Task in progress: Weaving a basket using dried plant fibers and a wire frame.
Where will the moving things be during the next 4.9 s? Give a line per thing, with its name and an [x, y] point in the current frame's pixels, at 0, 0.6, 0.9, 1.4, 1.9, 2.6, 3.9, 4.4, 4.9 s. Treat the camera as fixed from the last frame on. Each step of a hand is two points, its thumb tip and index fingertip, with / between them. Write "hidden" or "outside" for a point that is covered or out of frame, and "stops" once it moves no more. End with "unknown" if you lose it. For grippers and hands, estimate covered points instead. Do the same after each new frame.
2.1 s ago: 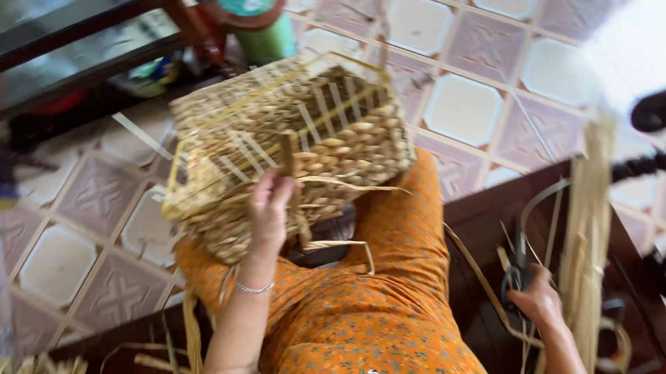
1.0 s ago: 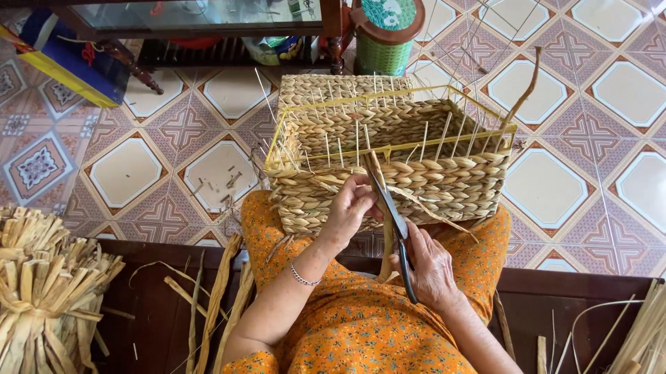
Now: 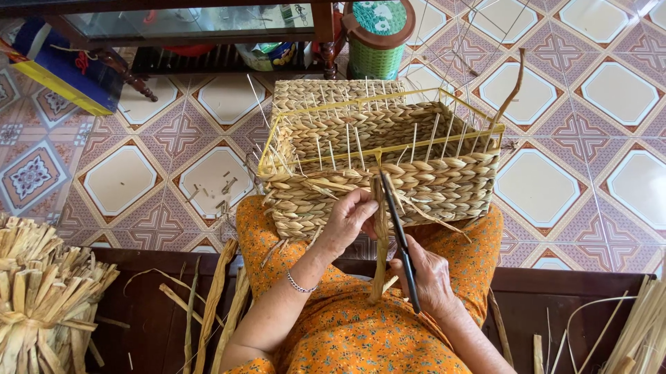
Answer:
woven basket with yellow wire frame: [379, 166] [379, 166] [379, 166] [379, 166] [378, 157] [382, 152] [379, 149] [383, 152] [385, 150]
black-handled scissors: [402, 243] [559, 358] [559, 373] hidden hidden hidden hidden hidden hidden
pale greenish-tan fiber strand: [381, 260] [346, 257] [343, 253] [359, 263] [380, 233] [410, 191] [375, 203] [377, 204] [378, 232]
left hand: [374, 205]/[378, 208] [314, 181]/[323, 179] [305, 182]/[310, 183] [363, 221]/[362, 212] [311, 167]/[306, 159] [310, 180]/[306, 185] [330, 172]/[328, 166] [330, 170]/[325, 163] [326, 155]/[320, 164]
right hand: [392, 257]/[399, 232] [544, 367]/[567, 372] outside [378, 228]/[377, 209] [493, 135]/[487, 127] [313, 169]/[319, 164] [344, 157]/[344, 150] [338, 158]/[346, 146] [347, 169]/[359, 168]

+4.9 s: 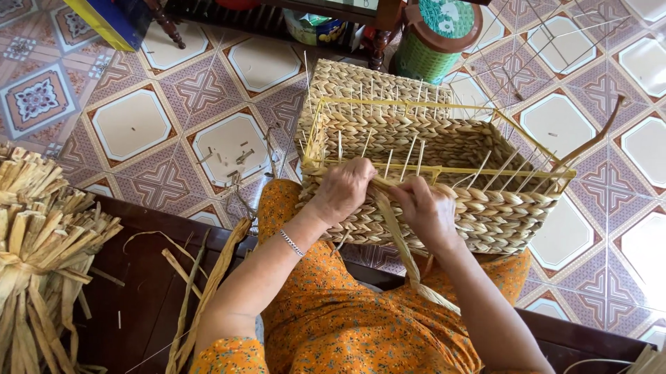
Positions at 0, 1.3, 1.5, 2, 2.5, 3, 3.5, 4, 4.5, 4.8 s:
woven basket with yellow wire frame: [431, 177] [426, 176] [423, 174] [427, 178] [423, 176] [426, 182] [425, 182] [422, 177] [414, 176] [425, 176]
pale greenish-tan fiber strand: [408, 260] [525, 207] [465, 190] [473, 226] [471, 238] [478, 237] [440, 251] [433, 261] [438, 230] [517, 223]
left hand: [374, 168]/[366, 175] [381, 186]/[386, 184] [390, 190]/[385, 182] [383, 182]/[373, 185] [384, 165]/[393, 154] [386, 204]/[407, 175] [391, 192]/[401, 183] [396, 171]/[398, 169] [396, 174]/[401, 164] [401, 204]/[417, 180]
right hand: [394, 188]/[405, 190] [406, 172]/[408, 171] [409, 179]/[415, 175] [403, 185]/[420, 191] [399, 214]/[420, 196] [415, 195]/[418, 186] [422, 190]/[428, 181] [421, 196]/[432, 200] [427, 230]/[433, 220] [432, 194]/[442, 187]

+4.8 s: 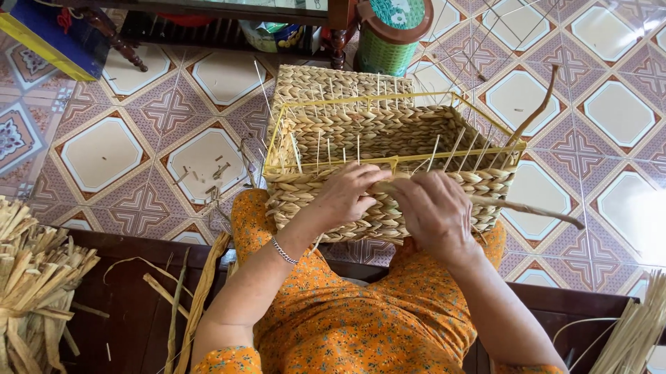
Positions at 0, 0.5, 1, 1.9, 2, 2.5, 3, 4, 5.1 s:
woven basket with yellow wire frame: [389, 168] [392, 171] [388, 169] [383, 173] [382, 173] [383, 172] [386, 168] [389, 171] [377, 177]
pale greenish-tan fiber strand: [484, 202] [467, 208] [475, 215] [452, 227] [451, 227] [450, 236] [448, 245] [392, 240] [392, 240]
left hand: [374, 198]/[386, 172] [367, 185]/[373, 185] [378, 167]/[378, 149] [381, 174]/[377, 171] [378, 174]/[376, 174] [367, 195]/[374, 177] [364, 218]/[376, 198] [268, 183]/[261, 178] [256, 186]/[247, 178]
right hand: [399, 185]/[406, 177] [398, 178]/[416, 170] [418, 197]/[420, 184] [395, 186]/[395, 177] [393, 182]/[394, 175] [394, 176]/[390, 176] [399, 171]/[396, 165] [390, 172]/[397, 162] [469, 205]/[468, 196]

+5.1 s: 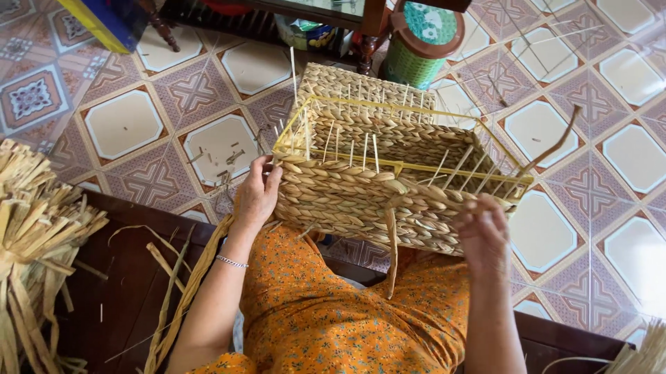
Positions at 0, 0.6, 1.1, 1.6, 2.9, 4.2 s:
woven basket with yellow wire frame: [393, 177] [414, 172] [399, 179] stops
black-handled scissors: hidden hidden hidden hidden outside [458, 289]
long golden-brown fiber strand: [190, 291] [190, 291] [187, 283] [352, 244] [490, 290] [437, 286]
left hand: [275, 169]/[268, 160] [207, 241]/[206, 240] [231, 228]/[224, 223] [360, 234]/[361, 229] [425, 223]/[421, 217] [425, 231]/[428, 229]
right hand: [483, 214]/[483, 205] [544, 208]/[545, 215] [551, 221]/[556, 218] [383, 240]/[386, 225] outside [436, 318]/[469, 281]

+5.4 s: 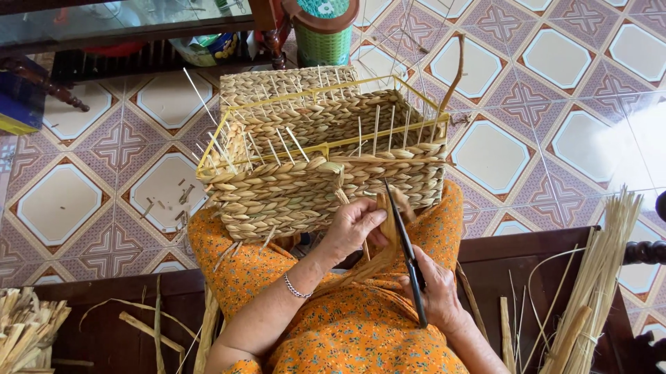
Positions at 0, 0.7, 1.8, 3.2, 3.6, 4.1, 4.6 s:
black-handled scissors: [410, 258] [492, 297] [473, 300] stops
pale greenish-tan fiber strand: [346, 203] [346, 203] [346, 203] [354, 210] [356, 213] [358, 211] hidden
long golden-brown fiber strand: [373, 265] [337, 256] [359, 258] hidden [439, 180] [435, 162] [428, 181]
left hand: [383, 214]/[388, 216] [368, 193]/[381, 191] [396, 221]/[397, 235] [332, 167]/[342, 152] [325, 178]/[326, 172] [323, 175]/[327, 168] [335, 155]/[341, 137]
right hand: [402, 275]/[414, 244] [479, 308]/[507, 298] [431, 174]/[421, 177] unknown

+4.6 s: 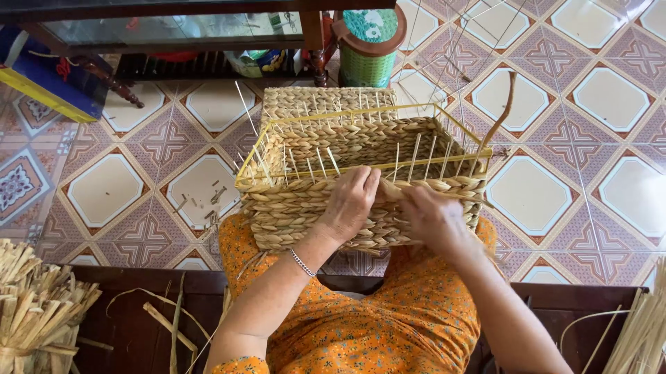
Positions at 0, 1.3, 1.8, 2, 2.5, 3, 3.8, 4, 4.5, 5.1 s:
pale greenish-tan fiber strand: hidden [500, 221] [476, 211] [507, 223] [431, 237] [401, 240] [407, 232] [407, 232] hidden hidden
long golden-brown fiber strand: [463, 223] [456, 257] [454, 231] [510, 246] [477, 221] [469, 211] [457, 201] [465, 210] [508, 208] [473, 259]
left hand: [370, 183]/[378, 167] [390, 173]/[383, 170] [387, 179]/[395, 175] [381, 196]/[400, 174] [404, 201]/[391, 195] [392, 191]/[387, 196] [400, 174]/[399, 172] [399, 181]/[407, 177] [402, 207]/[410, 185] [400, 193]/[398, 192]
right hand: [404, 197]/[406, 195] [412, 190]/[426, 194] [420, 218]/[424, 208] [428, 198]/[433, 195] [426, 167]/[431, 172] [410, 181]/[434, 178] [417, 211]/[425, 205] [402, 219]/[414, 207] [432, 180]/[425, 178] [412, 188]/[427, 181]

